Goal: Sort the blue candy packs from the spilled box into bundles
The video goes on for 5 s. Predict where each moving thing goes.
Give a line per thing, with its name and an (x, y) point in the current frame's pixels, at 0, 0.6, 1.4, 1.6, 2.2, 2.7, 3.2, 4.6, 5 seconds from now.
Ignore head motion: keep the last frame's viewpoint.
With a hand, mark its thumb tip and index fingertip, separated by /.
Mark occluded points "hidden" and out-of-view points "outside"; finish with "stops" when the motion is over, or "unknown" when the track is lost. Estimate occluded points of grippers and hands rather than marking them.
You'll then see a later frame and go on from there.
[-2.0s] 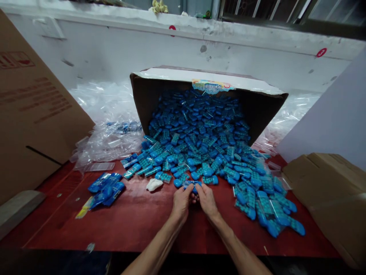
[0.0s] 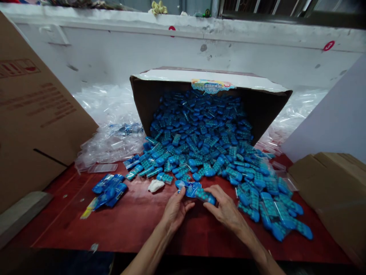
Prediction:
blue candy pack: (205, 196) (203, 198) (206, 194) (205, 195) (203, 197) (198, 202) (196, 202) (200, 205) (201, 206)
blue printed label sleeve: (192, 191) (189, 192) (189, 191) (190, 191) (191, 193) (190, 198) (195, 201) (200, 205) (201, 206)
left hand: (187, 188)/(190, 188) (184, 188)/(187, 191) (182, 187)/(185, 194) (184, 188)/(186, 194) (186, 190)/(190, 189) (192, 196)/(196, 195) (194, 195)/(200, 194) (199, 207)/(207, 204) (201, 209)/(208, 210)
right hand: (208, 203)/(203, 193) (206, 205)/(201, 194) (209, 199)/(207, 191) (208, 201)/(205, 192) (206, 203)/(202, 194) (201, 208)/(197, 196) (201, 210)/(202, 188) (205, 227)/(200, 189) (205, 227)/(200, 191)

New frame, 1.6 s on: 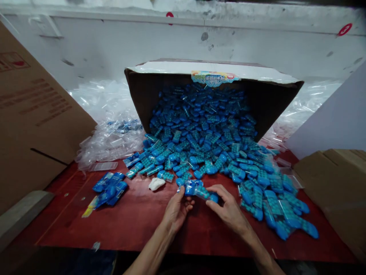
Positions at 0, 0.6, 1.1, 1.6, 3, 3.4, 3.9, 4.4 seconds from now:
blue candy pack: (206, 195) (204, 197) (199, 202) (197, 202) (201, 206) (202, 207) (198, 205) (197, 206)
blue printed label sleeve: (190, 190) (191, 192) (191, 198) (196, 201) (201, 206) (202, 207) (200, 206) (199, 209)
left hand: (184, 187)/(187, 193) (187, 189)/(190, 188) (193, 195)/(197, 194) (195, 195)/(201, 194) (200, 207)/(209, 205) (202, 209)/(210, 211) (202, 209)/(207, 207) (197, 209)/(203, 205)
right hand: (209, 200)/(206, 192) (207, 203)/(203, 194) (203, 208)/(198, 196) (202, 210)/(203, 187) (206, 228)/(201, 189) (207, 228)/(201, 190) (203, 222)/(199, 196) (202, 214)/(200, 193)

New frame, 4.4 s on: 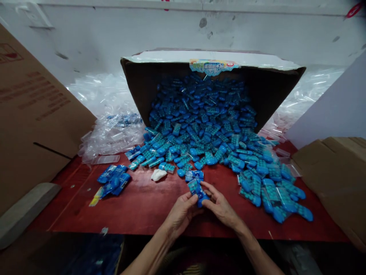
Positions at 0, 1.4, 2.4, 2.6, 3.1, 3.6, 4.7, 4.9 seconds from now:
blue candy pack: (197, 192) (110, 186) hidden hidden hidden hidden hidden hidden
blue printed label sleeve: (200, 196) (114, 183) hidden hidden hidden hidden hidden hidden
left hand: (198, 196)/(203, 192) (153, 181)/(157, 176) (130, 168)/(130, 164) (133, 164)/(133, 161) (149, 166)/(149, 158) (166, 147)/(163, 145) (194, 173)/(193, 176) (193, 172)/(191, 176)
right hand: (202, 201)/(200, 182) (162, 177)/(161, 179) (177, 187)/(172, 186) (184, 188)/(178, 186) (192, 187)/(187, 184) (201, 181)/(196, 181) (198, 173)/(198, 167) (199, 172)/(199, 170)

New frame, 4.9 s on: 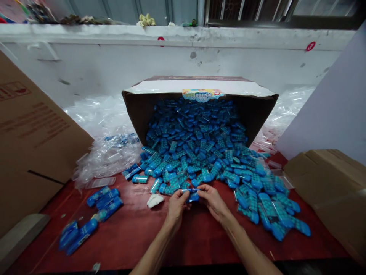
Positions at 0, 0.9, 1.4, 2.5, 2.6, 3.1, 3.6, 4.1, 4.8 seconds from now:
blue candy pack: hidden hidden hidden (211, 188) (210, 187) (210, 192) (209, 194) (209, 195) (207, 200)
blue printed label sleeve: (192, 195) (195, 202) (198, 206) (192, 196) (192, 196) (192, 197) (192, 198) (192, 198) (190, 203)
left hand: (191, 192)/(189, 196) (196, 199)/(197, 201) (198, 203)/(197, 208) (186, 190)/(187, 196) (186, 191)/(187, 197) (188, 196)/(191, 202) (187, 196)/(190, 202) (185, 197)/(188, 201) (185, 198)/(188, 204)
right hand: (197, 192)/(197, 189) (200, 197)/(201, 187) (237, 193)/(238, 186) (210, 194)/(206, 187) (210, 194)/(206, 187) (216, 191)/(214, 181) (214, 197)/(215, 185) (215, 198)/(216, 186) (213, 203)/(215, 190)

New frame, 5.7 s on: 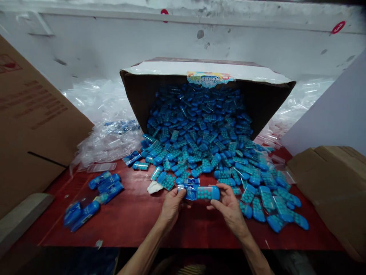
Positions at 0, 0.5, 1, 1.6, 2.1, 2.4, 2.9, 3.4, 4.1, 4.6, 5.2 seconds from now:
blue candy pack: (208, 193) (207, 194) (206, 197) (206, 196) (198, 188) (191, 183) (192, 182) (190, 185) (195, 193) (191, 192) (190, 192)
blue printed label sleeve: (190, 192) (190, 194) (189, 195) (190, 194) (192, 186) (191, 183) (193, 183) (191, 185) (196, 194) (192, 194) (191, 194)
left hand: (187, 189)/(188, 192) (186, 189)/(188, 195) (186, 190)/(188, 194) (186, 189)/(188, 194) (189, 185)/(190, 184) (188, 182)/(192, 184) (194, 184)/(198, 184) (197, 189)/(200, 183) (197, 197)/(203, 194) (195, 194)/(201, 193) (195, 194)/(201, 195)
right hand: (212, 200)/(217, 186) (211, 201)/(218, 189) (209, 204)/(216, 191) (209, 203)/(215, 190) (202, 197)/(209, 187) (198, 191)/(200, 183) (198, 191)/(200, 172) (201, 194)/(201, 175) (200, 212)/(199, 177) (197, 205)/(197, 182) (194, 207)/(196, 183)

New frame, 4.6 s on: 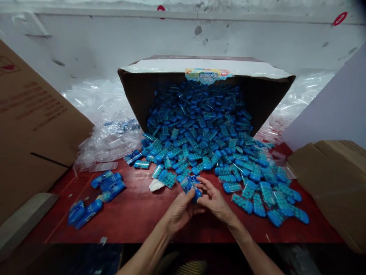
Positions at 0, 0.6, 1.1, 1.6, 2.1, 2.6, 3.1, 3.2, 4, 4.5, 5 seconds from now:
blue candy pack: (192, 189) (191, 189) (181, 191) (111, 192) stops
blue printed label sleeve: (193, 191) (192, 191) (183, 192) (114, 190) stops
left hand: (195, 190)/(201, 189) (195, 190)/(202, 192) (180, 191)/(186, 191) (142, 177)/(141, 173) (158, 173)/(159, 166) (161, 170)/(159, 165) (166, 167)/(162, 164) (168, 167)/(163, 163) (192, 160)/(192, 155) (191, 191)/(193, 181) (157, 187)/(157, 178)
right hand: (198, 201)/(197, 179) (195, 203)/(197, 180) (187, 204)/(186, 184) (163, 183)/(160, 171) (169, 173)/(164, 168) (214, 153)/(208, 144) (176, 176)/(176, 166) (177, 173)/(177, 166) (199, 163)/(197, 160) (197, 185)/(192, 181) (168, 192)/(163, 184)

